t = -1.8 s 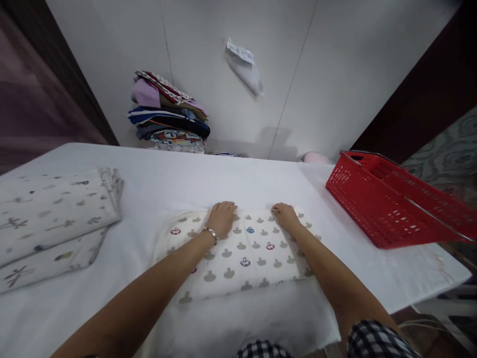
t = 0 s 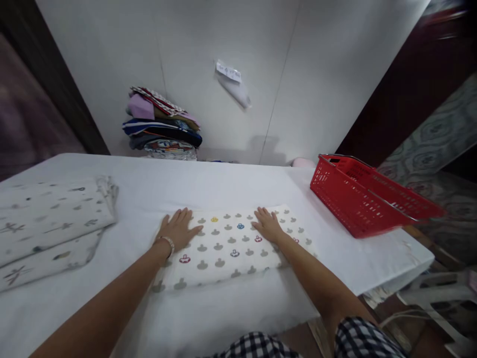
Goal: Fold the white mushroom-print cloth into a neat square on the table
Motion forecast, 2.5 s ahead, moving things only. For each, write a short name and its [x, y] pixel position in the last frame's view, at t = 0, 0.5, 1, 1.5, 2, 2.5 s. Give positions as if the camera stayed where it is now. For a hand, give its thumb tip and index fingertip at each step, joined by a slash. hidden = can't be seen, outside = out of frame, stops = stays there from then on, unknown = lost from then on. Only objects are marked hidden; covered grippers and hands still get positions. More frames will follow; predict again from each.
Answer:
white mushroom-print cloth: [230, 246] [229, 247] [235, 244] [234, 244] [240, 245] [239, 243]
left hand: [199, 227]/[191, 212] [199, 227]/[192, 211] [195, 241]/[190, 224] [188, 248]/[185, 233] [174, 259]/[171, 244] [168, 259]/[156, 247]
right hand: [253, 223]/[253, 213] [273, 219]/[275, 210] [289, 233]/[291, 223] [289, 236]/[290, 226] [283, 245]/[282, 235] [245, 248]/[246, 232]

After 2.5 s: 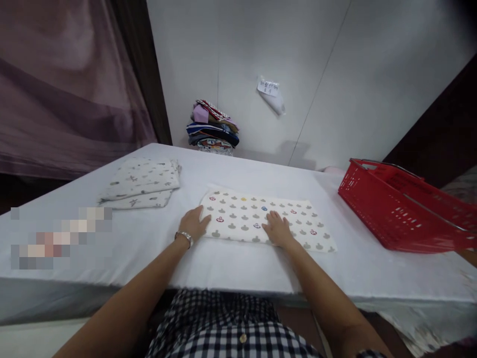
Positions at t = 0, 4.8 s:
left hand: [209, 216]/[202, 207] [199, 204]/[193, 204]
right hand: [265, 223]/[267, 213] [285, 228]/[286, 218]

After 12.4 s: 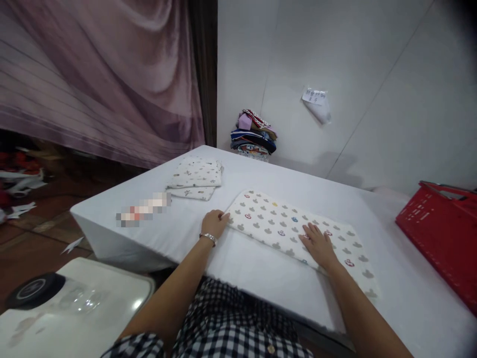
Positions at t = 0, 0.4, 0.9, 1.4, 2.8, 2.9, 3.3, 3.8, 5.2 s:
left hand: [227, 213]/[225, 218] [227, 214]/[223, 218] [229, 215]/[224, 219] [228, 214]/[223, 216] [255, 215]/[249, 205] [255, 215]/[249, 205] unknown

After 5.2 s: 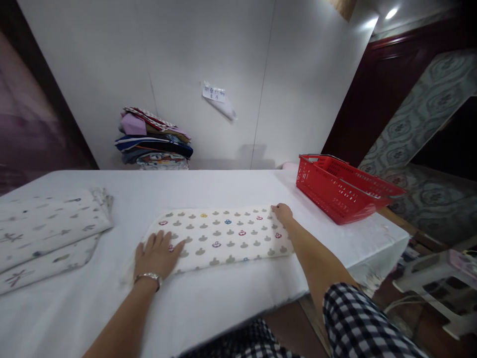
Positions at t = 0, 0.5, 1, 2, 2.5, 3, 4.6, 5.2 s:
white mushroom-print cloth: [222, 237] [222, 237] [222, 237] [224, 235] [226, 237] [226, 236] [263, 229] [262, 229]
left hand: [181, 243]/[170, 233] [181, 243]/[170, 233] [182, 244]/[171, 234] [160, 239]/[151, 236] [152, 237]/[147, 245] [152, 236]/[151, 243] [267, 243]/[264, 230] [254, 229]/[248, 219]
right hand: [273, 207]/[275, 211] [275, 208]/[277, 210] [250, 216]/[251, 209] [217, 239]/[220, 226] [210, 246]/[213, 232] [211, 247]/[213, 233] unknown

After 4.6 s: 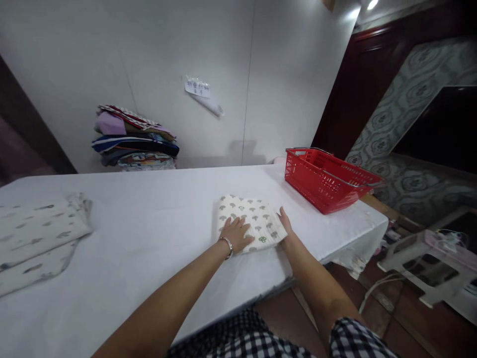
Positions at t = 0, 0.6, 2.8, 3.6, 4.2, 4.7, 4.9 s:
white mushroom-print cloth: [250, 223] [249, 223] [199, 226] [193, 226] [193, 226] [196, 225] [198, 223]
left hand: [254, 237]/[251, 224] [241, 224]/[235, 214] [191, 198]/[187, 192] [190, 260]/[191, 251] [192, 264]/[194, 250] [198, 261]/[201, 252] [202, 260]/[203, 252]

